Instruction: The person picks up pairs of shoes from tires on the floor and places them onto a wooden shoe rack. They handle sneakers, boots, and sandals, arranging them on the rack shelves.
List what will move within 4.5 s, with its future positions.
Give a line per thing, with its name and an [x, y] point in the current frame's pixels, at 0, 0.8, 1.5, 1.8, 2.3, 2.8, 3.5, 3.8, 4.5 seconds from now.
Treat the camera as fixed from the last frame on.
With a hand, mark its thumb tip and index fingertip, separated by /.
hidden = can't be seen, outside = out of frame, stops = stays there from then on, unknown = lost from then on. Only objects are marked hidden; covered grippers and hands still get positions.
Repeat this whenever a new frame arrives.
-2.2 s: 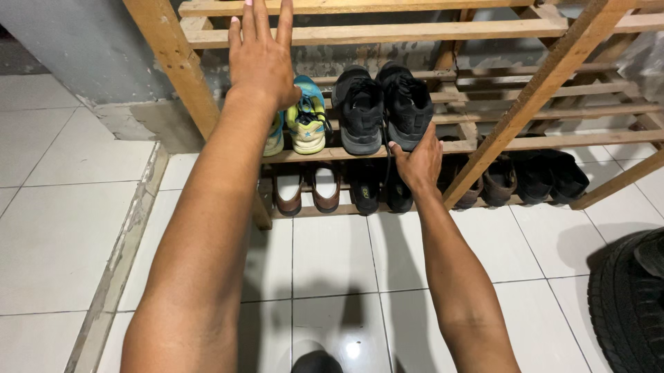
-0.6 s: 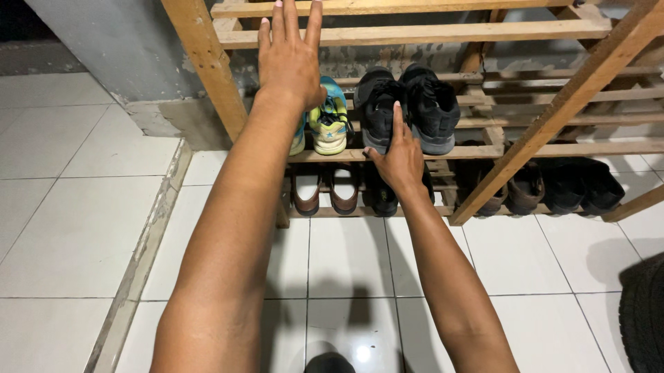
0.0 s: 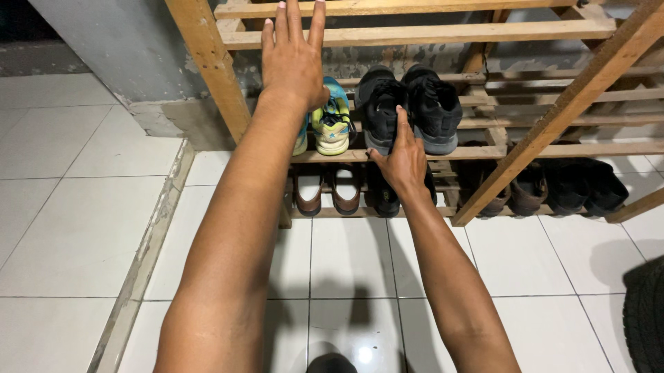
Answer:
black sneaker with grey sole: [381, 108] [387, 102] [433, 127] [429, 143] [422, 149] [426, 135] [424, 135] stops
left hand: [319, 94]/outside [315, 93]/outside [361, 115]/[355, 100] [385, 132]/[377, 126] [387, 135]/[378, 133] [385, 140]/[384, 133] [393, 138]/[384, 132] [389, 137]/[381, 133] [388, 134]/[381, 133]
right hand: [372, 153]/[403, 106] [375, 148]/[399, 124] [417, 199]/[450, 181] [426, 227]/[457, 212] [419, 231]/[450, 219] [422, 223]/[451, 210] [428, 222]/[451, 208] [427, 221]/[448, 206] [425, 220]/[446, 205]

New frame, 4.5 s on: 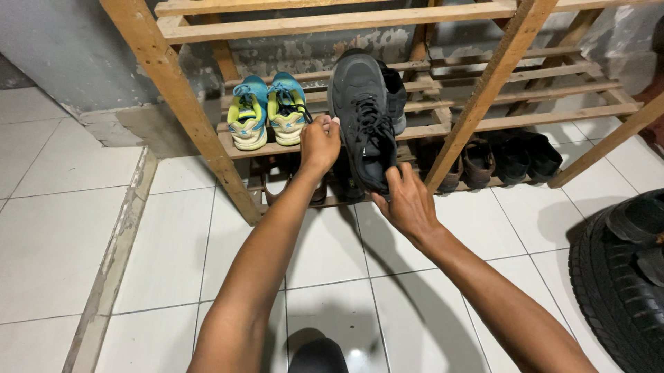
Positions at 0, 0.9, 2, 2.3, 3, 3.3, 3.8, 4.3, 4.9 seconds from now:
black sneaker with grey sole: [363, 120] [331, 103] [327, 96] stops
black sneaker with grey sole: [394, 98] [394, 98] [394, 98] [394, 98] [394, 98] [394, 98] [372, 87] [372, 91] [371, 94]
left hand: [336, 119]/[330, 120] [315, 150]/[323, 113] [338, 136]/[333, 102] [336, 135]/[331, 100] [341, 133]/[335, 99] [340, 134]/[335, 100] stops
right hand: [374, 196]/[390, 180] [331, 153]/[347, 127] [369, 150]/[377, 122] [370, 153]/[377, 124] [368, 155]/[375, 127] [381, 135]/[391, 108] [377, 117]/[389, 95] [375, 120]/[384, 97] [371, 126]/[381, 95]

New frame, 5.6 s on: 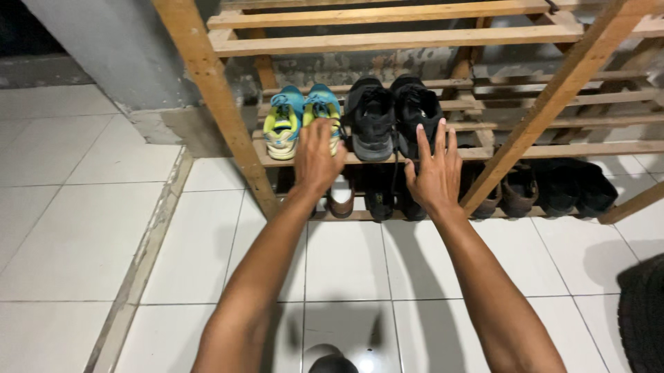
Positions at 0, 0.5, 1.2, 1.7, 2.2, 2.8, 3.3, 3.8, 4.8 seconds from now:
left hand: [341, 146]/[330, 118] [299, 149]/[282, 131] [293, 142]/[277, 130] [330, 145]/[315, 118] [333, 142]/[316, 128] [355, 139]/[342, 114] [394, 151]/[379, 117] [388, 147]/[373, 120] [387, 150]/[371, 126]
right hand: [410, 162]/[420, 125] [365, 178]/[370, 136] [367, 184]/[366, 142] [366, 183]/[366, 141] [367, 185]/[367, 141] [370, 180]/[370, 143] [416, 170]/[442, 134] [416, 171]/[444, 135] [405, 159]/[442, 115]

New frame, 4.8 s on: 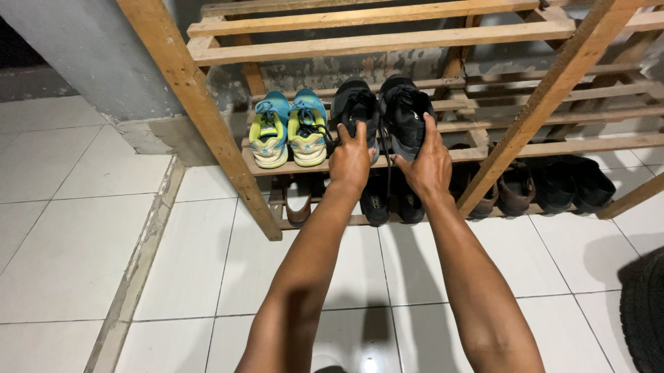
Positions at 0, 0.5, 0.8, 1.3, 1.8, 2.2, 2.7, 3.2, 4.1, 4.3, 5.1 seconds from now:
left hand: [376, 150]/[358, 126] [375, 149]/[359, 123] [375, 149]/[359, 123] [375, 149]/[359, 123] [375, 149]/[359, 124] [375, 149]/[360, 123] [375, 149]/[359, 124] [374, 149]/[358, 123] [371, 184]/[357, 137] [373, 201]/[362, 158] [503, 256]/[503, 203]
right hand: [394, 158]/[429, 112] [390, 157]/[420, 112] [389, 156]/[418, 110] [390, 159]/[418, 110] [391, 160]/[417, 110] [392, 160]/[417, 110] [394, 159]/[418, 108] [392, 161]/[416, 109] [421, 179]/[432, 138] [438, 191]/[449, 153] [640, 290]/outside

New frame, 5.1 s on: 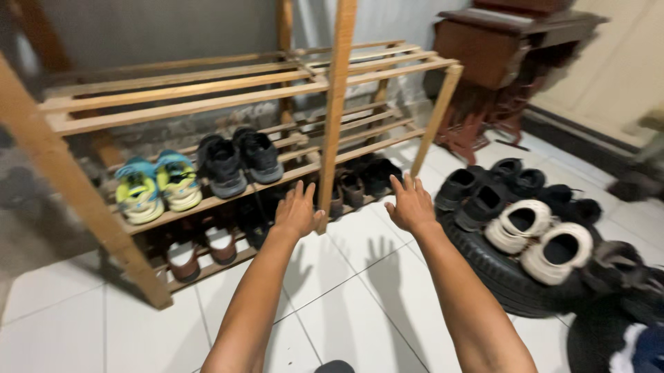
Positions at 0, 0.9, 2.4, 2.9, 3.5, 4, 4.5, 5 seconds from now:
navy sneaker with white laces: hidden outside outside outside outside outside outside [663, 337]
left hand: [322, 215]/[311, 183] [522, 277]/[509, 256] outside outside [618, 359]/[628, 356] [635, 369]/[648, 358] [621, 370]/[649, 353] outside/[636, 347]
right hand: [387, 205]/[394, 175] [586, 304]/[608, 290] outside outside outside outside outside outside

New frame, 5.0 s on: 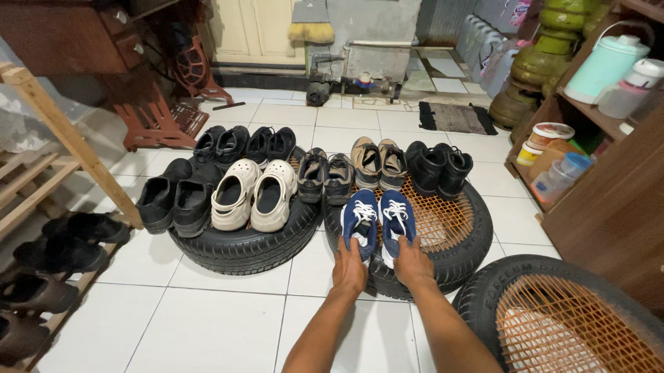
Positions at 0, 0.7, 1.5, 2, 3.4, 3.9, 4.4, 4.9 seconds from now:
navy sneaker with white laces: [360, 222] [366, 225] [407, 222] [417, 231] stops
navy sneaker with white laces: [396, 223] [401, 226] [450, 224] [458, 233] stops
grey-brown hiking shoe: [312, 175] [312, 175] [312, 175] [312, 175] [312, 175] [311, 171] [315, 185] [333, 209]
grey-brown hiking shoe: [339, 178] [339, 178] [339, 178] [339, 178] [339, 178] [338, 178] [345, 187] [367, 213]
left hand: [362, 267]/[355, 241] [373, 269]/[364, 249] [409, 270]/[399, 247] [425, 276]/[415, 250] [336, 213]/[329, 183] [339, 214]/[331, 193] [345, 230]/[339, 205] [370, 259]/[364, 235]
right hand: [398, 261]/[402, 239] [411, 256]/[408, 243] [460, 258]/[463, 247] [470, 264]/[472, 248] [358, 268]/[364, 233] [358, 268]/[363, 234] [360, 267]/[365, 234] [381, 250]/[380, 219]

